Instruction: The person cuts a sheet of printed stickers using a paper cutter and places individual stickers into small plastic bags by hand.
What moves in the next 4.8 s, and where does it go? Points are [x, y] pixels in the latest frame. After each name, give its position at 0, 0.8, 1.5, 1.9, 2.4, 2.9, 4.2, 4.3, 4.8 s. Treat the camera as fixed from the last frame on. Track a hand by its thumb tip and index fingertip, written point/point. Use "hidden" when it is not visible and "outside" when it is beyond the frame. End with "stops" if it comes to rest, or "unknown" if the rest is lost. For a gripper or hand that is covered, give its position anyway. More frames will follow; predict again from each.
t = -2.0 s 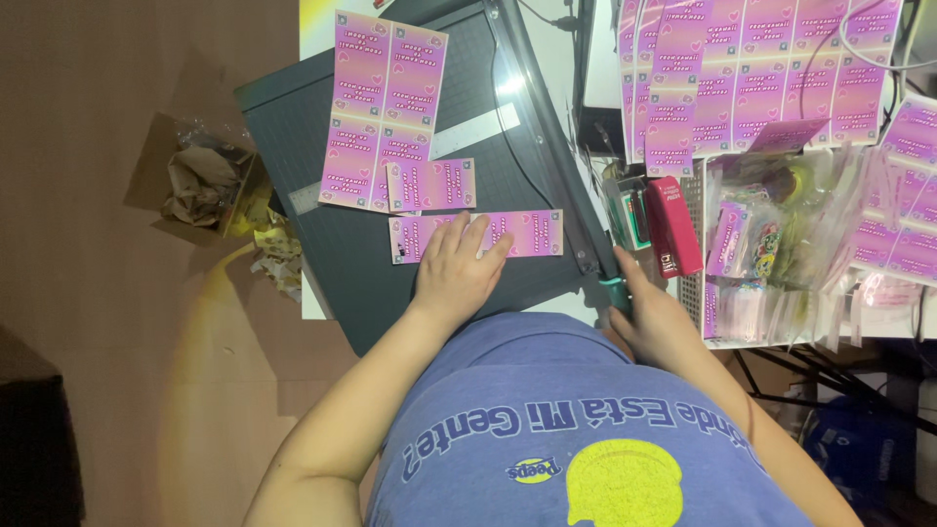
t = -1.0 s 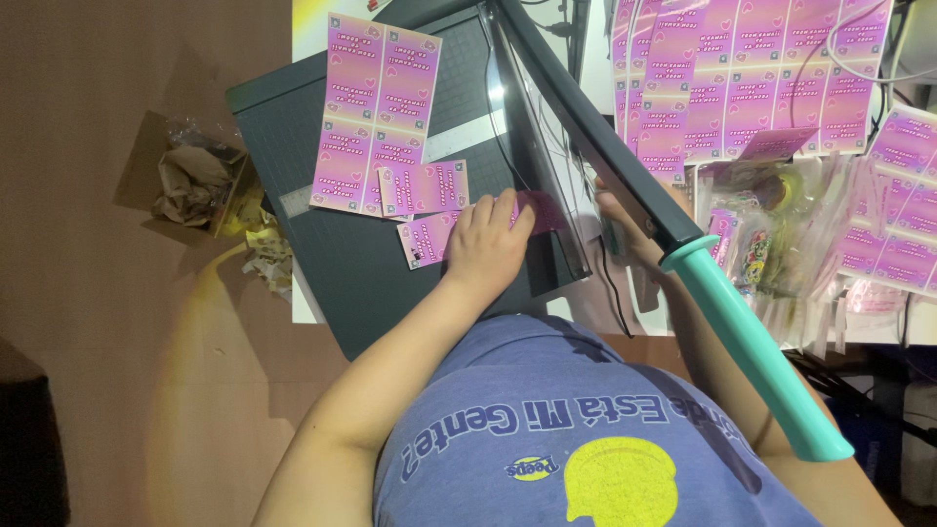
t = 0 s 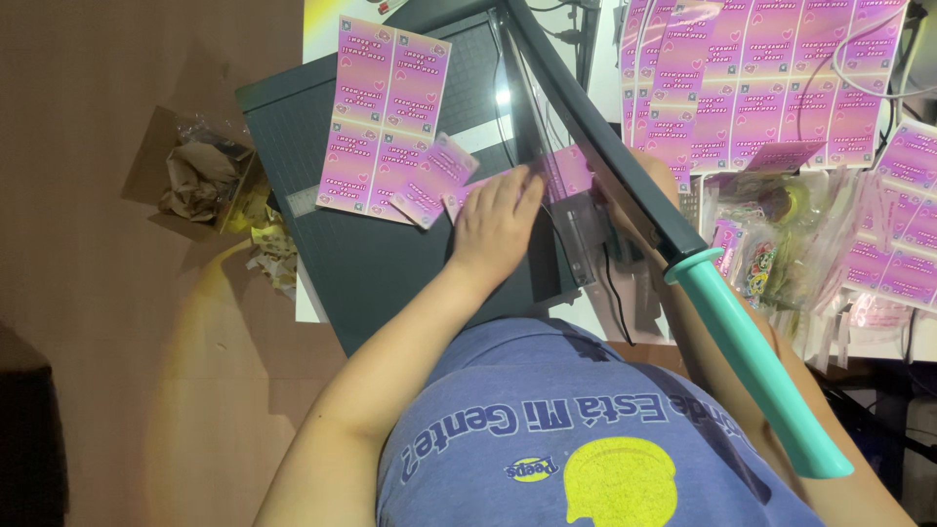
paper cutter blade arm with teal handle: [671, 231] [671, 231] [671, 231] [671, 231] [671, 231] [671, 231] [599, 240] [593, 237] [672, 234]
pink label strip with black corner mark: [520, 183] [543, 161] [544, 162] [543, 162] [544, 162] [543, 162] [532, 167] [533, 167] [541, 165]
right hand: [582, 174]/[581, 167] [622, 154]/[612, 137] [621, 150]/[613, 135] [619, 147]/[611, 133] [614, 145]/[611, 129] [620, 140]/[622, 125] [628, 326]/[637, 289] [620, 322]/[626, 287] [626, 235]/[644, 187]

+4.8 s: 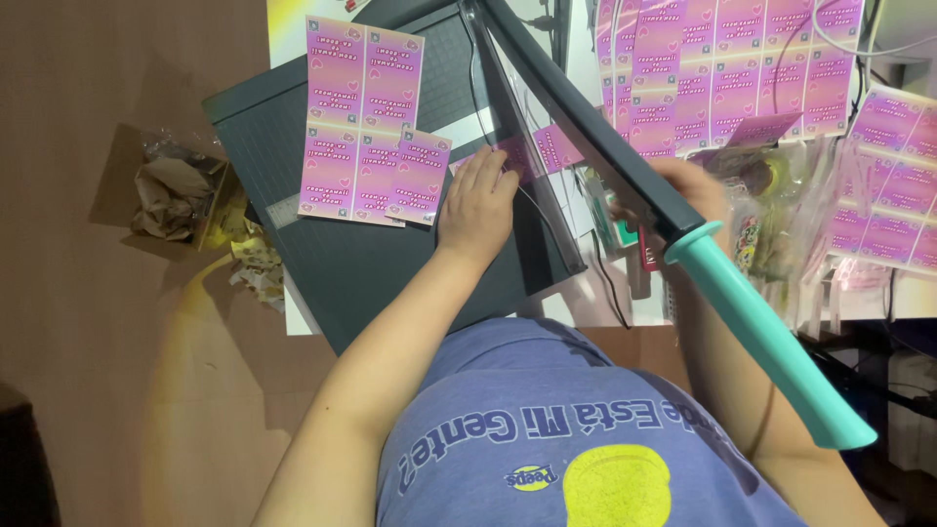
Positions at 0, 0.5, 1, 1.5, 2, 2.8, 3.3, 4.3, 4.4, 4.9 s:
paper cutter blade arm with teal handle: [668, 212] [668, 212] [668, 212] [668, 212] [660, 223] [579, 225] [583, 254] stops
pink label strip with black corner mark: [527, 155] [519, 154] [519, 155] [521, 157] [522, 158] [505, 165] [501, 189] [497, 247] [497, 242] [462, 254]
pink label card with crosswise text: hidden hidden hidden hidden hidden [581, 137] [581, 137] [617, 172] [594, 191] [506, 249]
left hand: [508, 181]/[511, 180] [510, 177]/[511, 178] [513, 177]/[513, 176] [514, 177]/[511, 179] [503, 181]/[513, 177] [512, 179]/[518, 169] [493, 192]/[499, 188] [484, 258]/[477, 228] [481, 254]/[481, 214] [420, 221]/[399, 189]
right hand: [618, 220]/[632, 170] [528, 146]/[527, 133] [529, 145]/[527, 132] [534, 153]/[530, 133] [731, 315]/[708, 270] [614, 312]/[618, 285] [617, 298]/[616, 278] [654, 178]/[671, 145] [633, 190]/[646, 154] [531, 253]/[539, 233]

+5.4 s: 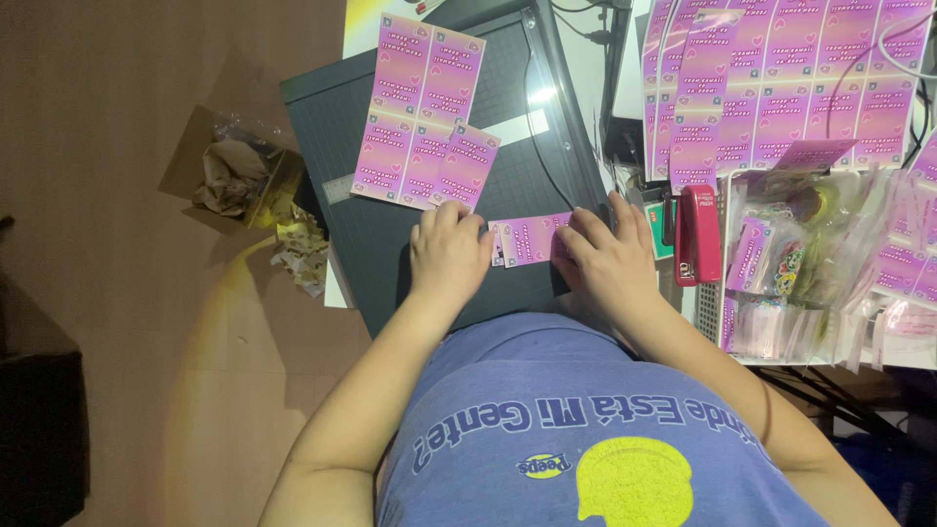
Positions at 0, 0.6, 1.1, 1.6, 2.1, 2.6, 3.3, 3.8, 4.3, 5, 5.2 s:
pink label strip with black corner mark: [498, 244] [479, 180] [556, 212] [562, 235] [572, 274] [636, 203] hidden hidden hidden hidden hidden
pink label card with crosswise text: [539, 239] [534, 241] [556, 243] [556, 243] [556, 243] [558, 242] [535, 243] [538, 243] [546, 225] [581, 249] [593, 246]
left hand: [490, 238]/[478, 228] [440, 196]/[440, 195] [534, 231]/[531, 230] [553, 236]/[550, 225] [568, 267]/[564, 275] [569, 256]/[560, 219] [511, 265]/[504, 228] [513, 268]/[507, 236] [519, 214]/[521, 211] [580, 248]/[571, 211] [591, 249]/[570, 209]
right hand: [558, 256]/[563, 228] [542, 262]/[555, 234] [584, 231]/[586, 217] [581, 249]/[595, 226] [572, 271]/[574, 263] [655, 211]/[676, 185] [616, 178]/[608, 176] [559, 254]/[563, 229] [564, 260]/[555, 257] [587, 246]/[600, 228] [597, 240]/[614, 223]

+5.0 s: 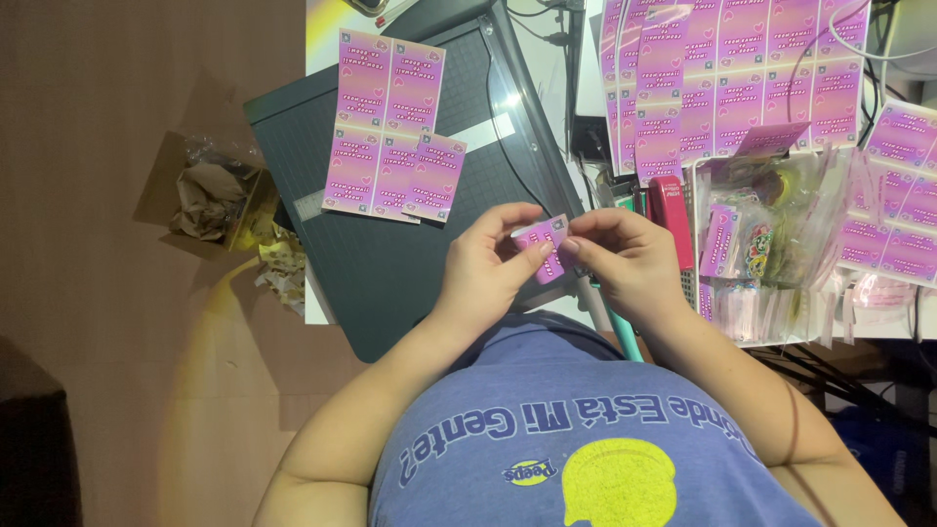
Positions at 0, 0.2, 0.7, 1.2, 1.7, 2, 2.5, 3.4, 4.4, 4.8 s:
pink label card with crosswise text: [542, 247] [553, 244] [556, 249] [555, 249] [553, 254] [573, 249] [559, 259] [568, 254] [566, 282] [669, 214]
left hand: [548, 246]/[537, 211] [558, 247]/[537, 209] [554, 248]/[551, 228] [555, 248]/[550, 228] [550, 246]/[545, 230] [560, 290]/[583, 250] [553, 250]/[551, 240] [540, 234]/[543, 233] [555, 259]/[561, 259] [515, 253]/[518, 258]
right hand: [556, 243]/[568, 225] [565, 237]/[581, 220] [571, 241]/[588, 222] [571, 243]/[587, 224] [572, 246]/[576, 238] [587, 242]/[595, 226] [581, 251]/[582, 248] [576, 239]/[579, 240] [579, 245]/[583, 257] [701, 206]/[685, 208]

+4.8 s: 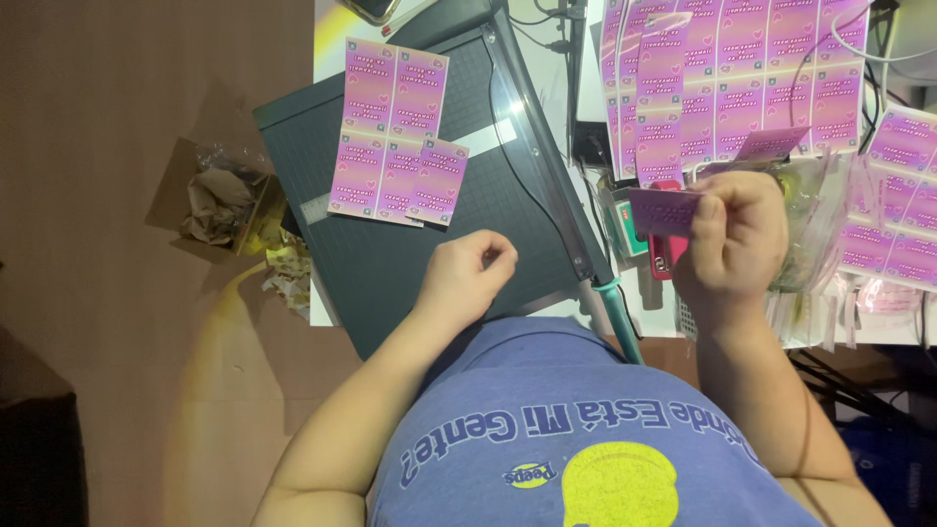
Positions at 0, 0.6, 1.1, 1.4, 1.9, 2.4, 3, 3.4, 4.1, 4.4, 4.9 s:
pink label card with crosswise text: [665, 212] [571, 246] [569, 251] [572, 250] [564, 253] [562, 250] [567, 239] [573, 281] [563, 266] [563, 284] [512, 185]
small pink label card: [438, 181] [438, 181] [438, 181] [438, 181] [438, 181] [438, 181] [438, 181] [438, 181] [438, 181] [438, 181] [439, 162]
left hand: [516, 254]/[520, 259] [554, 246]/[549, 226] [549, 248]/[550, 235] [554, 248]/[553, 237] [567, 255]/[560, 233] [544, 232]/[545, 234] [545, 234]/[546, 235] [562, 262]/[569, 251] [552, 252]/[554, 255] [558, 272]/[551, 280] [495, 191]/[483, 164]
right hand: [700, 207]/[684, 209] [595, 233]/[592, 227] [576, 238]/[575, 238] [584, 236]/[584, 239] [578, 239]/[579, 246] [580, 237]/[578, 243] [576, 247]/[577, 257] [570, 258]/[570, 258] [578, 248]/[578, 242] [562, 272]/[568, 275] [628, 227]/[627, 223]

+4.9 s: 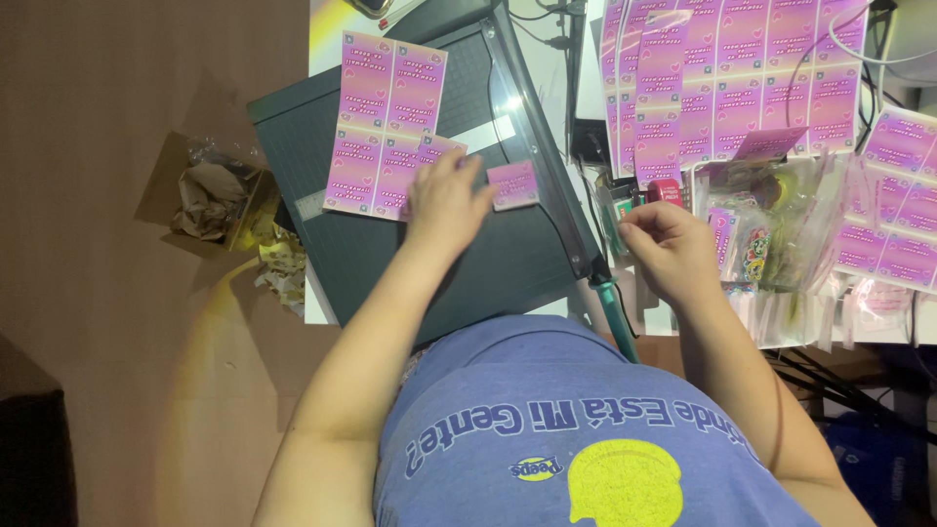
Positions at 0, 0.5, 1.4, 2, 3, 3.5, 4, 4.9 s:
pink four-label sheet: [385, 127] [403, 135] stops
small pink label card: [436, 161] [441, 192] [556, 265] [552, 259] [555, 262] [560, 254] [562, 254] [568, 240]
left hand: [492, 191]/[480, 163] [439, 182]/[424, 126] [548, 245]/[544, 227] [551, 247]/[546, 226] [543, 239]/[548, 227] [540, 231]/[538, 225] [543, 231]/[538, 225] [570, 252]/[557, 230]
right hand: [625, 228]/[624, 224] [591, 247]/[592, 242] [592, 234]/[554, 237] [576, 256]/[577, 238] [577, 254]/[579, 237] [571, 259]/[585, 227] [577, 255]/[591, 225] [591, 229]/[586, 233]

